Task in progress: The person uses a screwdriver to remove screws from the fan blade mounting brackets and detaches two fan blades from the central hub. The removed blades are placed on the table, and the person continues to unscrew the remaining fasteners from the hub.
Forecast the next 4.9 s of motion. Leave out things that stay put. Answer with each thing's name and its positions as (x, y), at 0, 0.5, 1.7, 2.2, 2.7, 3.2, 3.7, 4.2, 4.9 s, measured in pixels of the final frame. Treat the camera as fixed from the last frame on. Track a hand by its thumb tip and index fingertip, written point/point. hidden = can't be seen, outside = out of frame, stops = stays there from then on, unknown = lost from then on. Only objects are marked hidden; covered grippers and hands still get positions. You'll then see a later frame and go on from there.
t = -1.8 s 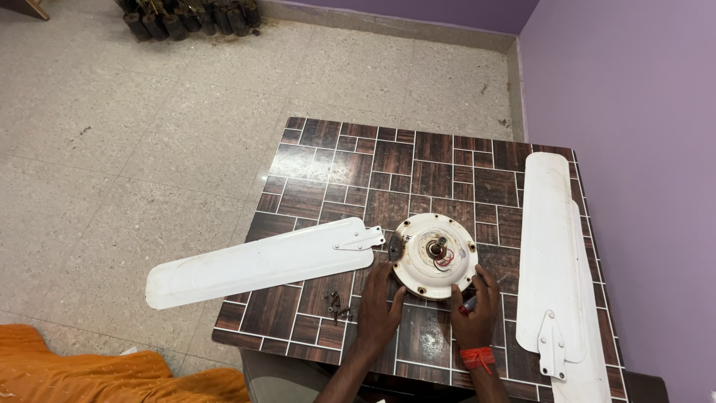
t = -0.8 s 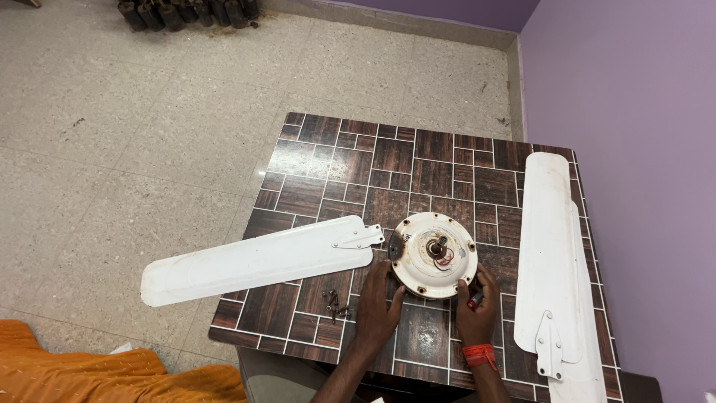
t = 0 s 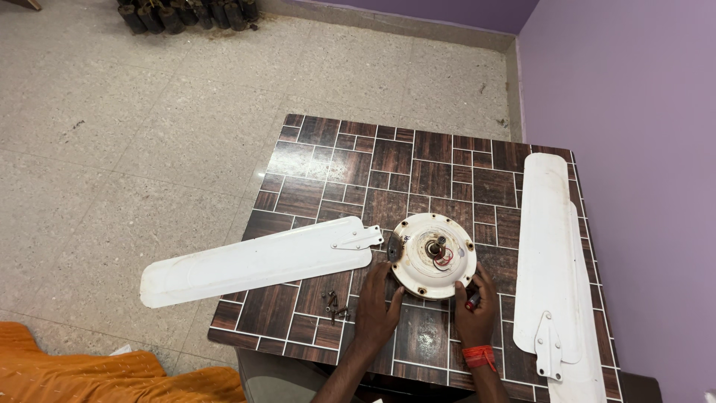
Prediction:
white fan blade: (260, 263) (260, 263) (262, 262) (269, 262) stops
left hand: (400, 290)/(386, 264) (406, 295)/(388, 264) (379, 249)/(372, 226) (382, 262)/(378, 234) (391, 271)/(389, 241) (389, 271)/(392, 236) (386, 273)/(390, 241) (389, 272)/(391, 241) (392, 276)/(393, 242)

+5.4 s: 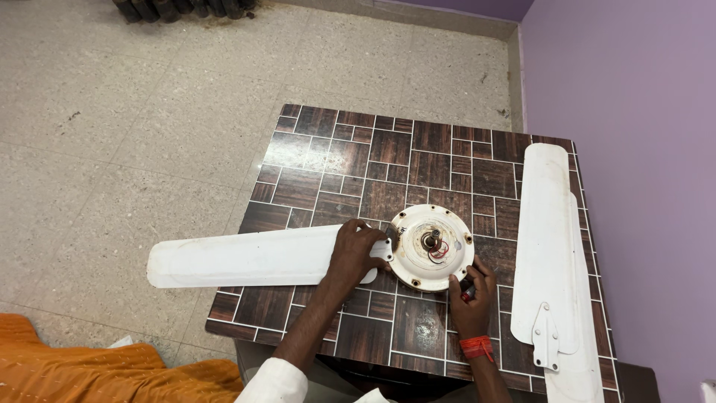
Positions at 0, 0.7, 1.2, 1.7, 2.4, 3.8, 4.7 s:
small screwdriver with red cap: (468, 293) (468, 294) (468, 294) (467, 294) (467, 295) (402, 291) (399, 290)
left hand: (387, 270)/(385, 239) (387, 270)/(385, 240) (387, 270)/(385, 242) (387, 270)/(385, 242) (386, 270)/(385, 240) (386, 268)/(386, 239) (344, 313)/(338, 302)
right hand: (450, 279)/(463, 269) (450, 279)/(463, 269) (450, 278)/(464, 268) (449, 279)/(464, 268) (453, 281)/(469, 271) (406, 285)/(391, 266) (407, 287)/(392, 270)

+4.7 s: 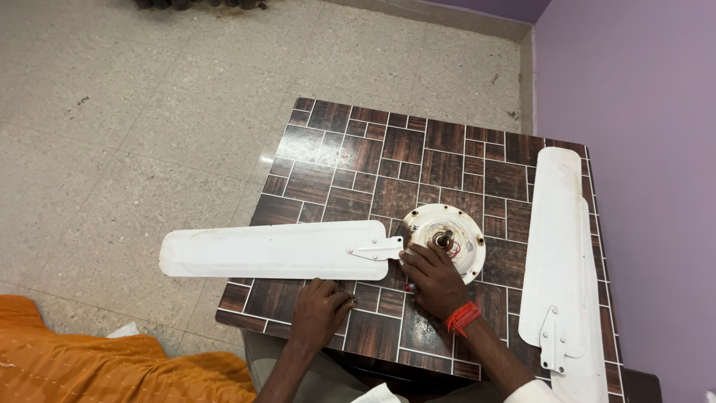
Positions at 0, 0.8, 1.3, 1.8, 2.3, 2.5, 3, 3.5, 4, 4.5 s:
small screwdriver with red cap: (411, 288) (409, 288) (413, 288) (412, 287) (411, 287) (411, 286) (409, 287) (407, 290) (378, 256) (386, 236)
left hand: (354, 308)/(349, 297) (363, 291)/(368, 285) (401, 240)/(401, 233) (397, 239)/(405, 230) (394, 241)/(404, 235) (398, 238)/(401, 231) (394, 241)/(403, 233) (415, 296)/(405, 282) (371, 256)/(366, 247) (382, 239)/(379, 227)
right hand: (418, 284)/(404, 267) (417, 286)/(404, 267) (418, 284)/(406, 266) (413, 282)/(406, 263) (410, 281)/(406, 264) (413, 282)/(405, 264) (417, 281)/(405, 266) (404, 285)/(402, 267) (400, 278)/(403, 256) (402, 276)/(402, 257)

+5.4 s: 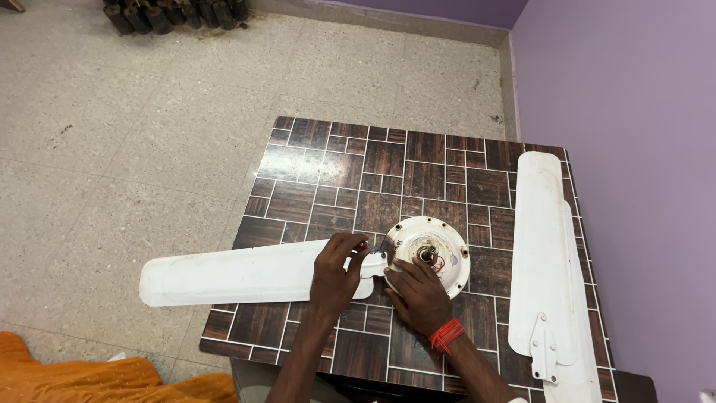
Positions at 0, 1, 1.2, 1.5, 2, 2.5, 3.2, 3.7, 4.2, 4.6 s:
small screwdriver with red cap: (368, 249) (371, 245) (377, 244) (380, 244) (383, 243) (381, 242) (379, 246) (356, 242) (316, 278) (263, 344)
left hand: (365, 251)/(367, 238) (365, 250)/(369, 232) (374, 251)/(375, 229) (387, 245)/(384, 232) (389, 247)/(386, 238) (392, 247)/(382, 241) (387, 251)/(382, 243) (348, 237)/(348, 226) (337, 273)/(328, 274) (328, 305)/(322, 302)

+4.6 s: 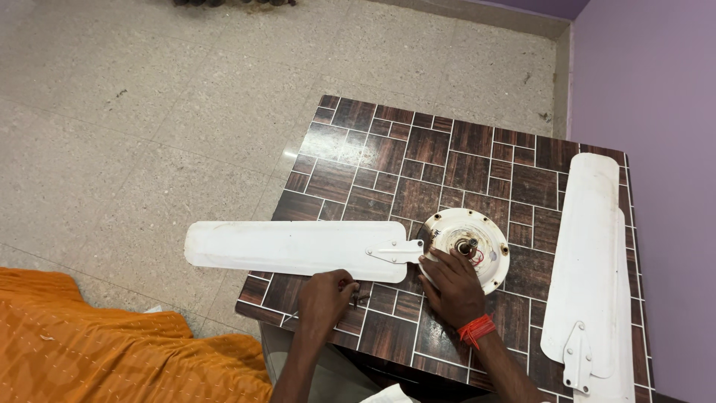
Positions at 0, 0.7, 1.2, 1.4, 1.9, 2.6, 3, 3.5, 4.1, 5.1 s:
small dark screw: hidden hidden hidden hidden (379, 279) (411, 258) (418, 259) stops
left hand: (357, 286)/(352, 282) (364, 295)/(355, 288) (361, 294)/(353, 292) (361, 296)/(353, 293) (377, 281)/(376, 277) (403, 272)/(407, 258) (411, 264)/(412, 260) (412, 261)/(419, 257) (412, 261)/(420, 256) (417, 258)/(422, 251)

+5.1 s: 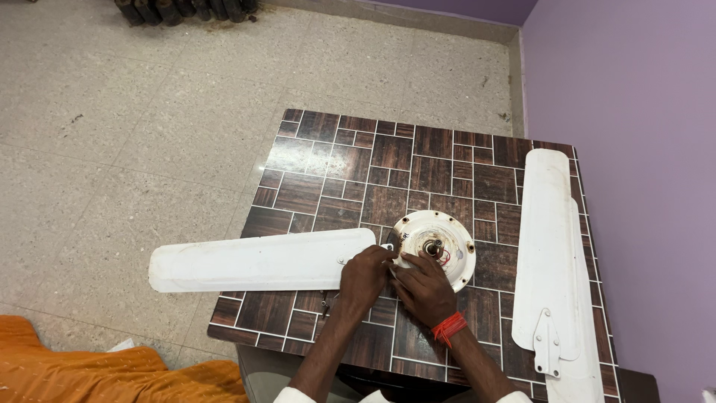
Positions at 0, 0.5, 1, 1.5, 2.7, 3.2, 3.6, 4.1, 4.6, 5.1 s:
small screwdriver with red cap: hidden (373, 245) (383, 247) (385, 250) stops
left hand: (388, 263)/(393, 256) (372, 249)/(378, 224) (384, 241)/(383, 236) (388, 243)/(387, 241) (390, 252)/(397, 235) (393, 252)/(395, 242) (396, 255)/(396, 245) (393, 253)/(393, 243) (394, 253)/(393, 245) (397, 256)/(393, 249)

